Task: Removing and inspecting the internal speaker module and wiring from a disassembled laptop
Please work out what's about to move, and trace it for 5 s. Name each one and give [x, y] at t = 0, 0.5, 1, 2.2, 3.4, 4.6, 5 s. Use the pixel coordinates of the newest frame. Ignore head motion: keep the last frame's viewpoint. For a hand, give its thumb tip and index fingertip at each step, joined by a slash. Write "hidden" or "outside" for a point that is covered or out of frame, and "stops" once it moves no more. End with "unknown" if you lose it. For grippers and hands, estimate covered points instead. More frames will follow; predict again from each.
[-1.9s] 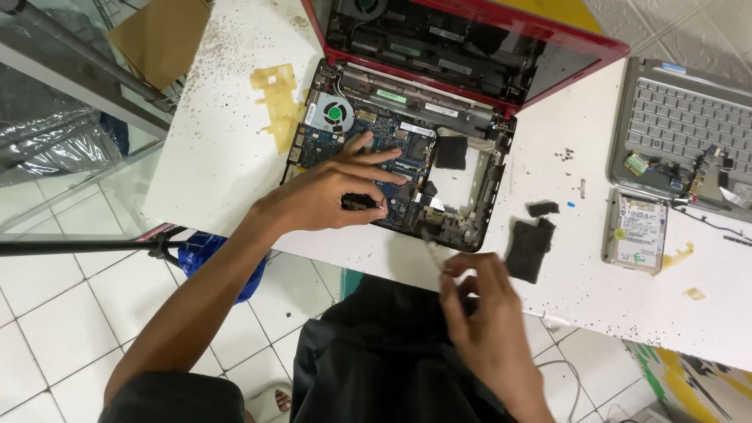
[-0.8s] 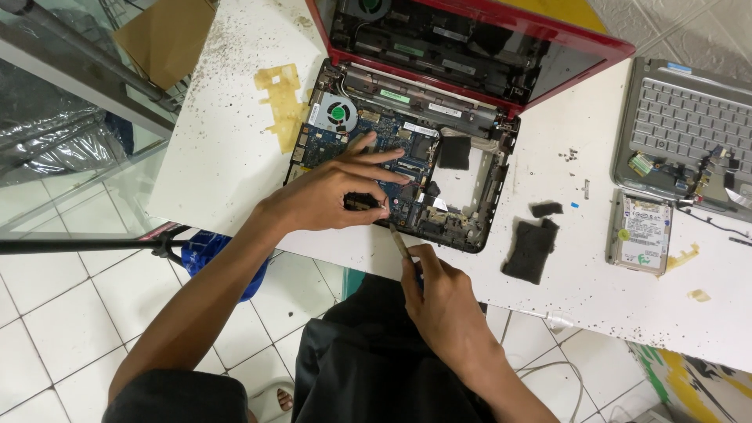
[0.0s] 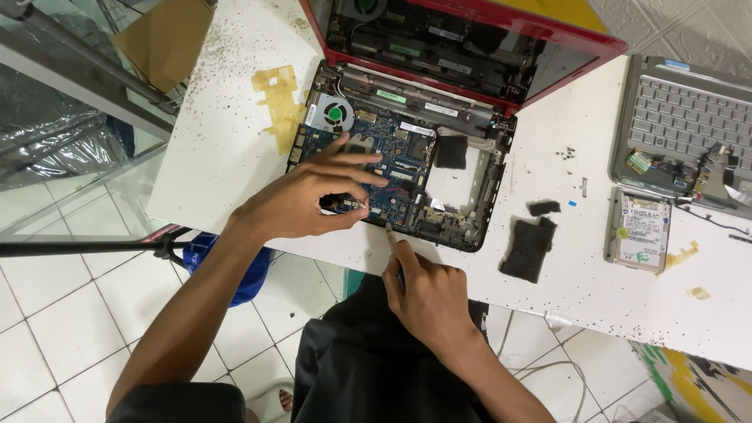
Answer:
blue-handled craft knife: [397, 263] [393, 264] [392, 264] [461, 289] [576, 231] [590, 225] [590, 225]
speaker module with red and black wires: [341, 204] [333, 201] [332, 202] [338, 183] [354, 186] [443, 231] [456, 227]
left hand: [367, 219]/[362, 213] [354, 216]/[354, 209] [349, 213]/[346, 212] [352, 185]/[353, 175] [352, 191]/[357, 182] [442, 245]/[448, 224] [450, 238]/[451, 221]
right hand: [395, 261]/[393, 242] [388, 262]/[398, 259] [393, 260]/[395, 265] [468, 262]/[465, 272] [578, 236]/[593, 240] [510, 256]/[498, 257] [536, 254]/[526, 254]

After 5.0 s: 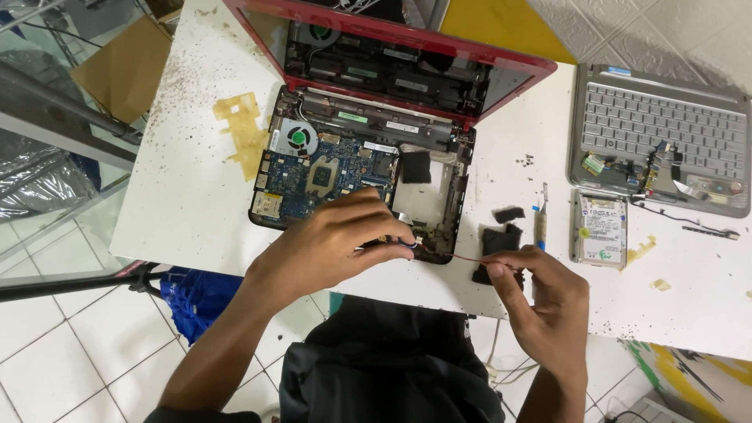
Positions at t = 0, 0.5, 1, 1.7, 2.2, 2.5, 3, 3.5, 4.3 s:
speaker module with red and black wires: [414, 247] [416, 244] [435, 255] [421, 268] [416, 337] [420, 346] [445, 281] [508, 264] [518, 273]
large black foam piece: [498, 249] [498, 249] [498, 249] [498, 249] [498, 249] [498, 249] [526, 266] [517, 314] [516, 318]
left hand: [407, 258]/[406, 243] [407, 249]/[404, 240] [417, 260]/[426, 249] [399, 270]/[414, 269] [411, 326]/[415, 330] [409, 366]/[411, 359] [437, 302]/[433, 298] [517, 294]/[520, 282] [521, 318]/[526, 283]
right hand: [492, 267]/[485, 267] [500, 267]/[492, 269] [488, 274]/[489, 268] [482, 288]/[469, 279] [471, 327]/[452, 302] [513, 260]/[533, 248] [534, 274]/[537, 261] [520, 318]/[534, 311] [531, 313]/[533, 304]

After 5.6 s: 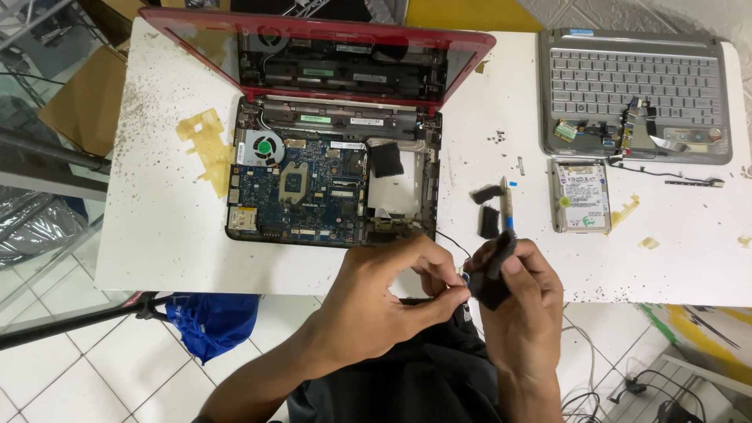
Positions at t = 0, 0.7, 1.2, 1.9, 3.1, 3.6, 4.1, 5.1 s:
speaker module with red and black wires: [463, 277] [456, 282] [452, 285] [440, 310] [534, 262] [564, 260] [540, 293] [468, 172]
large black foam piece: [491, 270] [440, 291] [469, 275] [477, 270] [529, 260] [530, 310] [500, 367] [479, 348]
left hand: [468, 294]/[457, 280] [433, 308]/[449, 287] [455, 296]/[459, 273] [464, 315]/[463, 284] [443, 337]/[423, 351] [472, 341]/[397, 321] [538, 310]/[526, 307] [443, 154]/[437, 121]
right hand: [507, 262]/[495, 265] [444, 282]/[431, 291] [476, 275]/[463, 270] [494, 274]/[487, 268] [561, 249]/[558, 243] [537, 308]/[542, 293] [522, 355]/[502, 360] [493, 332]/[468, 338]

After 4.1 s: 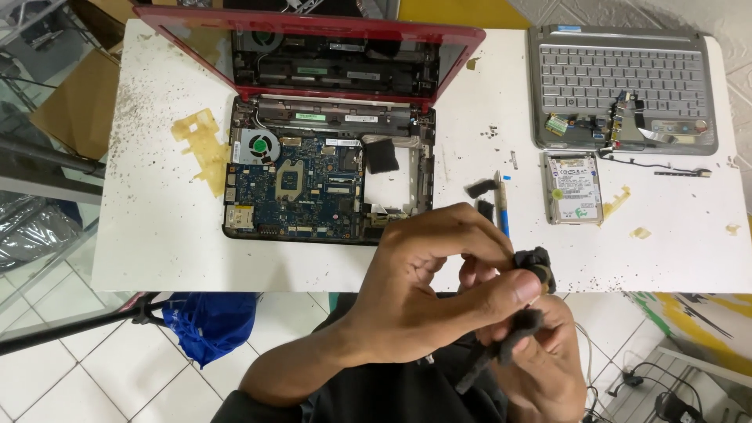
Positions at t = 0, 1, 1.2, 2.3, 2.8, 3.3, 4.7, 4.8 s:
speaker module with red and black wires: [532, 273] [460, 157] [474, 211] [457, 274] [443, 218] [468, 191] [447, 182] [443, 182]
large black foam piece: [496, 349] [476, 330] [493, 321] [468, 282] [475, 286] [526, 210] [500, 190] [481, 204]
left hand: [530, 285]/[519, 283] [435, 137]/[428, 106] [511, 283]/[520, 157] [478, 238]/[480, 255] [397, 154]/[429, 183] [495, 186]/[471, 178] [464, 204]/[475, 169] [461, 201]/[478, 171]
right hand: [517, 336]/[499, 343] [488, 314]/[465, 322] [520, 292]/[489, 293] [477, 253]/[493, 235] [479, 322]/[485, 265] [502, 224]/[523, 212] [484, 191]/[497, 176] [470, 210]/[479, 192]

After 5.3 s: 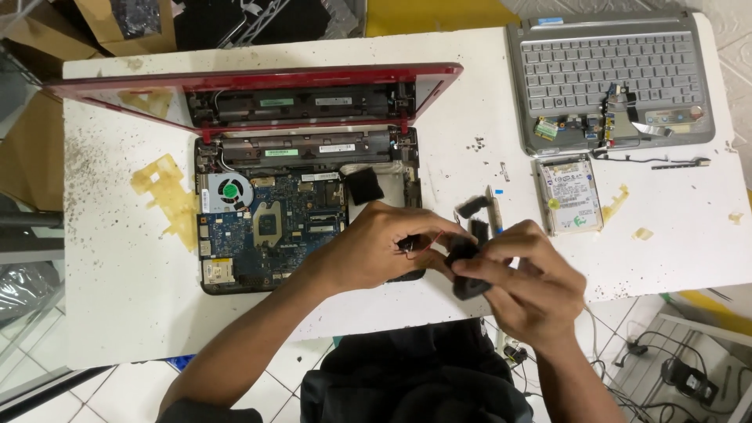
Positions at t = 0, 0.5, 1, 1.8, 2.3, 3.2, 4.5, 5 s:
speaker module with red and black wires: [429, 244] [428, 249] [426, 251] [426, 261] [433, 259] [429, 259] [439, 265] [439, 261]
large black foam piece: [469, 269] [467, 277] [472, 284] [484, 262] [489, 264] [480, 282] [503, 263] [504, 258]
left hand: [446, 262]/[468, 233] [452, 271]/[470, 244] [448, 270]/[469, 245] [464, 267]/[467, 246] [466, 291]/[466, 257] [457, 292]/[472, 258] [453, 302]/[464, 262] [454, 296]/[469, 258]
right hand: [466, 285]/[464, 266] [450, 277]/[462, 282] [451, 291]/[458, 284] [476, 276]/[469, 264] [477, 276]/[477, 263] [445, 296]/[477, 292] [483, 267]/[495, 263] [487, 252]/[506, 256]

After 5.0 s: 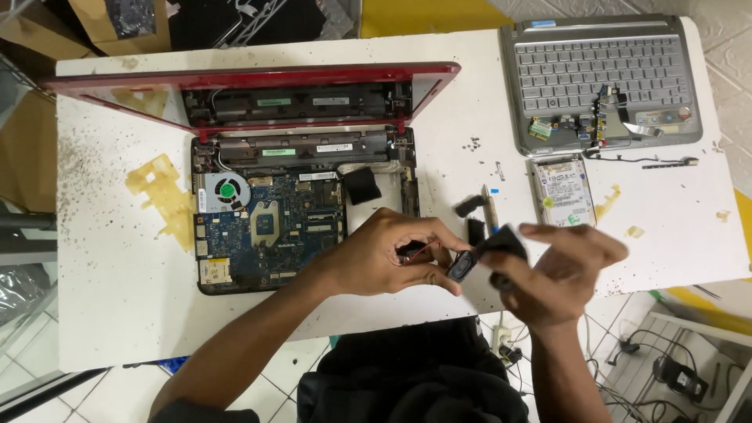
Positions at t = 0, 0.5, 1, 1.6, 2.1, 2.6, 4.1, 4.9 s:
speaker module with red and black wires: [439, 258] [441, 262] [436, 260] [441, 261] [443, 258] [456, 271] [427, 256] [424, 254]
large black foam piece: [503, 255] [503, 254] [489, 263] [512, 257] [539, 275] [523, 270] [467, 267] [471, 260]
left hand: [454, 292]/[469, 255] [457, 295]/[468, 257] [450, 297]/[461, 262] [457, 290]/[466, 256] [457, 292]/[470, 253] [457, 303]/[475, 275] [440, 266]/[457, 273] [440, 264]/[451, 276]
right hand: [486, 250]/[505, 253] [482, 251]/[494, 247] [464, 258]/[479, 254] [502, 258]/[497, 248] [525, 266]/[489, 277] [489, 269]/[477, 270] [463, 306]/[473, 295] [453, 267]/[471, 280]

